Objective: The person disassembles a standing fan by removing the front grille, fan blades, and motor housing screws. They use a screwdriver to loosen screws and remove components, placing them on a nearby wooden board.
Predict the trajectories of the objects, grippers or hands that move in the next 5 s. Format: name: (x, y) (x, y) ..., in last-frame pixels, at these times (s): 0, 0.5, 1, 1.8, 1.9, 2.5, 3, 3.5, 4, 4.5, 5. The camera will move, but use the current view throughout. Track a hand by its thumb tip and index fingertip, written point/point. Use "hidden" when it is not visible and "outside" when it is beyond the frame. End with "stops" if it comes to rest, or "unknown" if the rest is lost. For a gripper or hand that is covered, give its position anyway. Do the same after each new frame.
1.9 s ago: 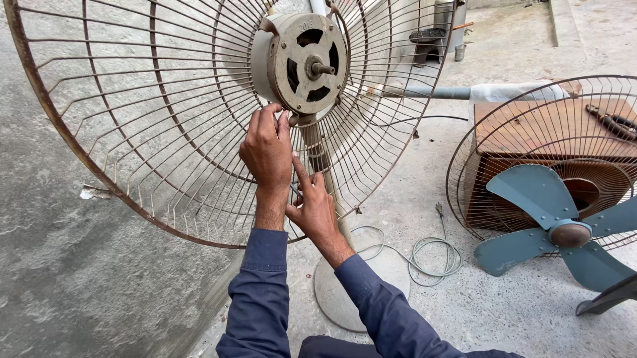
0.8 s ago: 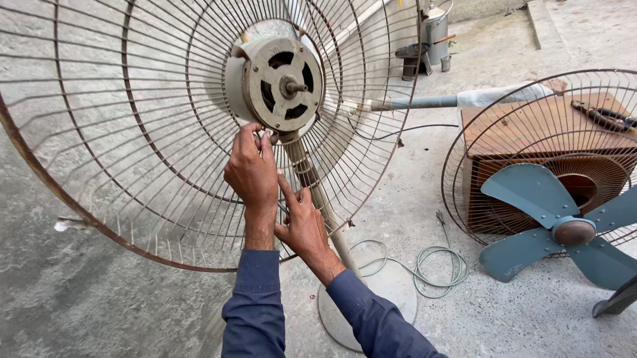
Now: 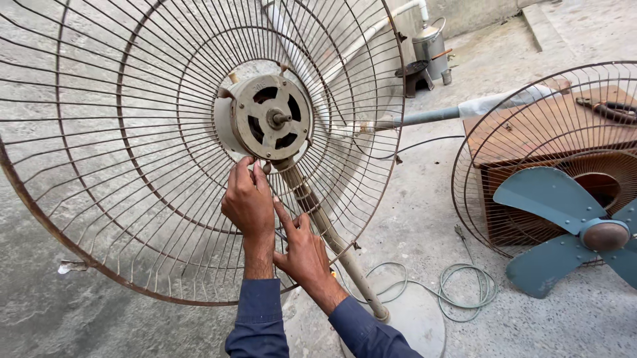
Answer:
small metal screw: (255, 164) (254, 163) (257, 166) (258, 164) (258, 164) (258, 164) (260, 165) (259, 165) (257, 165) (254, 167) (269, 180)
left hand: (256, 163)/(248, 159) (258, 166)/(248, 160) (263, 170)/(252, 166) (262, 168)/(251, 161) (262, 168)/(253, 163) (261, 166)/(254, 164) (262, 165)/(259, 170) (262, 165)/(258, 165) (259, 167)/(260, 171) (253, 171)/(261, 170) (261, 180)/(272, 176)
right hand: (272, 250)/(278, 199) (267, 249)/(279, 201) (269, 251)/(279, 202) (270, 250)/(280, 203) (271, 250)/(281, 203) (269, 249)/(282, 205) (270, 250)/(283, 205) (268, 250)/(283, 205) (269, 250)/(281, 204) (265, 249)/(278, 202) (303, 199)/(302, 188)

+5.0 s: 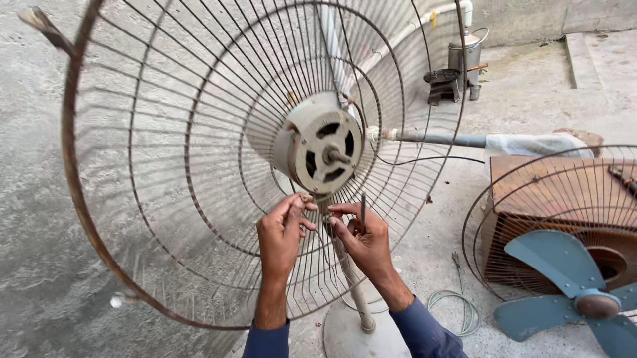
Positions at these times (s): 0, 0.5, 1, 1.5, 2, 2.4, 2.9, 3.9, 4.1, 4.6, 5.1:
screwdriver with black and orange handle: (362, 219) (379, 167) (492, 146) outside outside outside (582, 146) (538, 196) (538, 197) (570, 162) (569, 143)
small metal screw: (306, 198) (326, 162) (414, 160) outside outside outside hidden hidden hidden hidden hidden
left hand: (299, 198)/(308, 194) (319, 163)/(333, 157) (402, 163)/(428, 157) (625, 115)/outside outside (604, 114)/(606, 119) (557, 149)/(557, 144) (556, 180)/(549, 168) (556, 182)/(546, 172) (553, 188)/(543, 175) (537, 159)/(522, 142)
right hand: (334, 221)/(335, 210) (332, 167)/(335, 155) (426, 152)/(438, 134) outside outside outside (579, 143)/(577, 139) (539, 191)/(533, 187) (539, 193)/(534, 189) (566, 154)/(561, 153) (562, 138)/(554, 139)

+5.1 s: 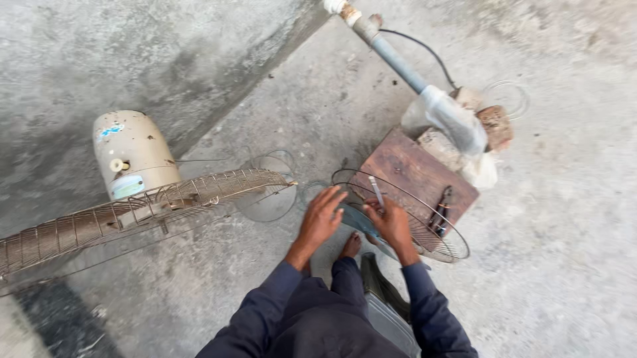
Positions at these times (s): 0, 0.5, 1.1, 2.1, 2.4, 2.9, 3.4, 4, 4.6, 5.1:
screwdriver with black and orange handle: (380, 201) (423, 179) (427, 193) stops
left hand: (341, 210)/(344, 190) (326, 224)/(329, 205) (380, 210)/(388, 188) (385, 218)/(395, 192) (349, 220)/(354, 189) (217, 245)/(193, 225) (157, 239)/(120, 234) (147, 197)/(98, 199) (130, 189)/(86, 190) (142, 195)/(96, 196)
right hand: (364, 205)/(369, 196) (422, 176)/(419, 170) (424, 189)/(435, 182) (399, 220)/(415, 199) (353, 218)/(370, 192) (233, 225)/(241, 178) (193, 233)/(178, 217) (173, 187)/(167, 164) (185, 173)/(171, 152) (184, 163)/(171, 135)

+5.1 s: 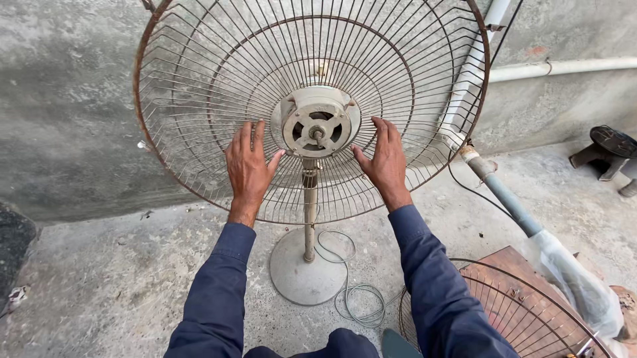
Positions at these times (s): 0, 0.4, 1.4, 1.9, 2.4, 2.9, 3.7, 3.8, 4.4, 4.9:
rear wire fan grille with open centre and rim clips: (315, 109) (315, 109) (315, 109) (314, 109) (314, 116) (314, 127) (309, 150) (308, 154) (331, 246) (448, 297)
left hand: (284, 154)/(261, 124) (247, 139)/(218, 111) (292, 123)/(279, 102) (294, 124)/(278, 120) (295, 125)/(280, 121) (291, 125)/(279, 125) (279, 160)/(273, 160) (275, 168)/(270, 168) (292, 221)/(287, 218) (382, 256)/(377, 250)
right hand: (353, 148)/(375, 116) (354, 151)/(376, 119) (336, 133)/(350, 112) (340, 125)/(353, 118) (342, 123)/(354, 121) (341, 126)/(355, 128) (344, 158)/(351, 153) (353, 156)/(363, 146) (415, 112)/(420, 103) (601, 219)/(611, 221)

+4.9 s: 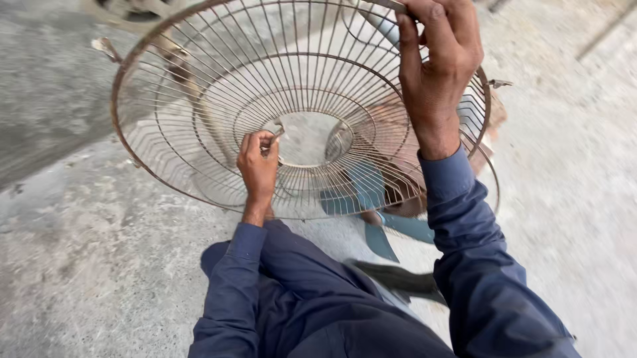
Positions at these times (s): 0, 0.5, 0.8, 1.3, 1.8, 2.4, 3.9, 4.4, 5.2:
rear wire fan grille with open centre and rim clips: (302, 124) (347, 160) (352, 183) (360, 210) (354, 216) (349, 216) (353, 215) (350, 217) (334, 218)
blue four-blade fan propeller: (370, 214) (370, 214) (370, 214) (370, 214) (370, 214) (364, 211) (371, 208) (412, 194) (458, 187)
left hand: (276, 140)/(269, 135) (314, 169)/(310, 163) (324, 186)/(318, 178) (368, 199)/(377, 175) (357, 212)/(369, 203) (347, 219)/(361, 210) (339, 218)/(356, 210) (349, 216)/(355, 205) (341, 192)/(330, 192)
right hand: (405, 7)/(409, 3) (434, 113)/(438, 108) (420, 163)/(422, 156) (392, 203)/(393, 195) (390, 225)/(389, 215) (373, 205)/(375, 196) (378, 205)/(385, 210) (432, 192)/(441, 198) (497, 178)/(500, 173)

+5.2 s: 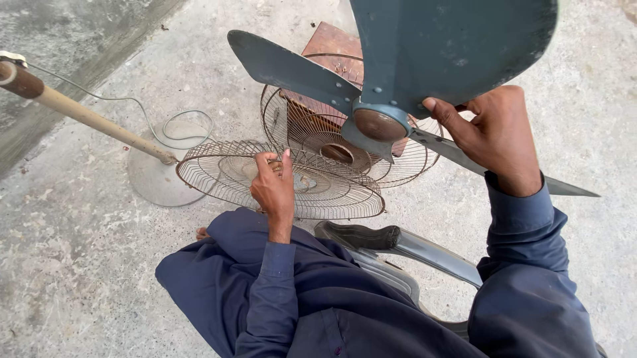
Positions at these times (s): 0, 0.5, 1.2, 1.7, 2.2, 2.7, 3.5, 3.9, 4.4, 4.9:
rear wire fan grille with open centre and rim clips: (284, 181) (282, 179) (283, 158) (250, 144) (260, 147) (212, 109) (192, 170) (170, 183) (246, 176) (314, 182)
blue four-blade fan propeller: (379, 122) (375, 122) (368, 122) (369, 122) (380, 127) (371, 135) (373, 131) (377, 129) (419, 151) (481, 181)
left hand: (287, 151)/(275, 154) (272, 148)/(246, 138) (253, 120)/(236, 111) (239, 111)/(230, 96) (237, 85)/(241, 89) (189, 30)/(196, 33) (154, 119)/(147, 115) (172, 153)/(165, 145) (264, 163)/(257, 157) (344, 171)/(338, 165)
right hand: (426, 101)/(431, 94) (413, 98)/(419, 93) (409, 99)/(413, 96) (407, 100)/(412, 98) (426, 100)/(428, 98) (410, 115)/(415, 115) (410, 108)/(416, 110) (416, 107)/(420, 109) (474, 134)/(477, 131) (541, 172)/(545, 172)

